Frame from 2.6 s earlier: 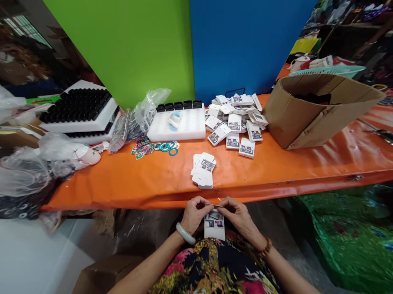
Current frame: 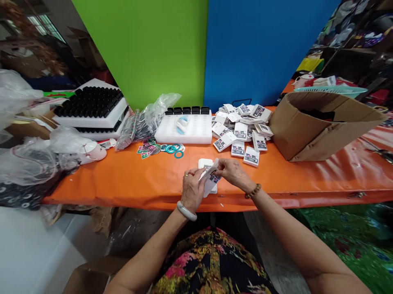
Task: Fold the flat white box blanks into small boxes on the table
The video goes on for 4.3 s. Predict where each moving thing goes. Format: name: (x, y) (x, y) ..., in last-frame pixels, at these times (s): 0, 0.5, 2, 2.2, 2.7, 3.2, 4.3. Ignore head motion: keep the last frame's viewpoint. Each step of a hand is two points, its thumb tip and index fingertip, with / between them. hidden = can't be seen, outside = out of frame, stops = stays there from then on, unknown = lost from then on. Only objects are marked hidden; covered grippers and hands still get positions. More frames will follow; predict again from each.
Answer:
small white printed box: (210, 175) (217, 194) (217, 226) (216, 228) (216, 230) (218, 232) (209, 227)
left hand: (205, 178)/(207, 170) (217, 192)/(213, 178) (216, 215)/(213, 213) (214, 214)/(209, 220) (215, 212)/(212, 215) (216, 211)/(213, 214) (211, 219)/(208, 210)
right hand: (217, 172)/(221, 172) (219, 184)/(225, 185) (222, 225)/(221, 217) (220, 217)/(224, 224) (219, 213)/(221, 218) (219, 212)/(222, 217) (213, 227)/(210, 213)

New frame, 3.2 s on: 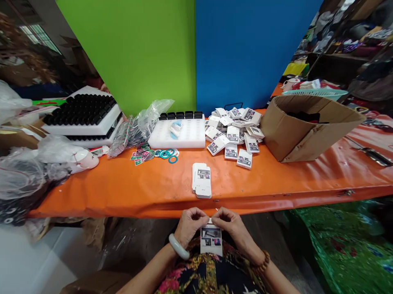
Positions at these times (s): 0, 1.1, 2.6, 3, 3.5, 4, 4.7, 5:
small white printed box: (211, 239) (207, 237) (233, 110) stops
small white printed box: (203, 180) (203, 180) (203, 180) (202, 184) (207, 208) (207, 206) (213, 219) (216, 235)
left hand: (210, 218)/(207, 221) (204, 226)/(202, 216) (202, 211)/(204, 193) (194, 184)/(197, 176) (208, 198)/(204, 185) (205, 194)/(208, 193) (211, 211)/(208, 200) (213, 226)/(212, 223)
right hand: (212, 219)/(216, 223) (206, 234)/(204, 220) (200, 175)/(201, 168) (207, 176)/(210, 176) (206, 191)/(211, 194) (211, 194)/(216, 184) (218, 214)/(222, 201) (220, 228)/(220, 225)

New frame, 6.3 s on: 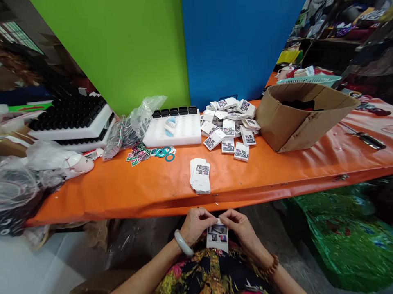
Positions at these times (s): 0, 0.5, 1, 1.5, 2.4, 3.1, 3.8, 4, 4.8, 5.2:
small white printed box: (217, 237) (218, 218) (233, 145) stops
small white printed box: (201, 176) (201, 176) (199, 176) (198, 177) (208, 206) (203, 209) (206, 205) (211, 215) (214, 232) (216, 235)
left hand: (217, 220)/(215, 222) (210, 207)/(208, 202) (204, 202)/(207, 188) (196, 186)/(196, 175) (210, 200)/(205, 183) (209, 203)/(210, 196) (203, 197)/(200, 189) (208, 209)/(206, 198) (214, 214)/(212, 211) (213, 218)/(212, 218)
right hand: (221, 218)/(223, 223) (224, 198)/(227, 197) (201, 170)/(201, 166) (203, 168)/(205, 168) (204, 192)/(210, 190) (200, 195)/(206, 196) (213, 206)/(214, 198) (218, 211)/(220, 197) (217, 213)/(219, 214) (219, 219)/(218, 221)

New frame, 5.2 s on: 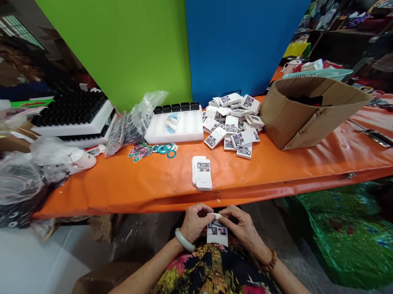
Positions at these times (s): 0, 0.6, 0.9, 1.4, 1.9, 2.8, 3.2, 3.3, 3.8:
small white printed box: (217, 231) (218, 233) (216, 229) (226, 175) (244, 128) stops
small white printed box: (203, 173) (203, 173) (203, 173) (203, 173) (201, 173) (206, 187) (208, 196) stops
left hand: (215, 214)/(213, 214) (217, 221)/(214, 221) (215, 219)/(212, 216) (207, 200)/(208, 193) (205, 201)/(207, 184) (203, 182)/(201, 172) (210, 186)/(212, 182) (207, 185)/(209, 181) (203, 186)/(203, 184)
right hand: (220, 215)/(219, 217) (220, 220)/(221, 220) (218, 222)/(215, 216) (235, 171)/(236, 167) (200, 169)/(200, 166) (206, 176)/(213, 174) (207, 180)/(208, 177) (210, 179)/(212, 171) (213, 196)/(213, 189)

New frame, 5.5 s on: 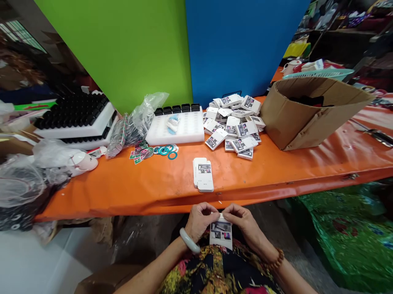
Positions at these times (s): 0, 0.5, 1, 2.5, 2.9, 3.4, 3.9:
small white printed box: (221, 233) (220, 233) (221, 222) (214, 125) stops
small white printed box: (204, 175) (204, 175) (204, 175) (210, 196) (211, 204) (209, 200) (220, 226)
left hand: (220, 214)/(218, 215) (219, 213)/(217, 216) (214, 207)/(214, 204) (205, 186)/(203, 175) (211, 190)/(215, 186) (207, 191)/(203, 184) (219, 217)/(218, 215)
right hand: (224, 214)/(226, 219) (223, 212)/(226, 219) (222, 204)/(225, 204) (208, 181)/(215, 180) (211, 187)/(211, 183) (214, 204)/(214, 199) (225, 222)/(223, 216)

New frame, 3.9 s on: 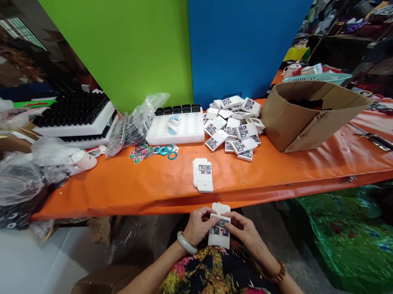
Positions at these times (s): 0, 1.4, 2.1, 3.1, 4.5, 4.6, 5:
small white printed box: (219, 227) (219, 235) (242, 115) (239, 107) stops
small white printed box: (204, 175) (204, 175) (204, 175) (201, 178) (212, 197) (213, 199) (220, 223)
left hand: (218, 218)/(217, 216) (218, 218)/(216, 221) (202, 188)/(204, 180) (197, 181)/(198, 171) (207, 190)/(207, 188) (209, 194)/(205, 185) (216, 219)/(215, 207)
right hand: (224, 223)/(222, 217) (223, 217)/(223, 223) (244, 141)/(247, 136) (207, 170)/(209, 170) (214, 202)/(214, 201) (216, 204)/(217, 199) (224, 218)/(222, 207)

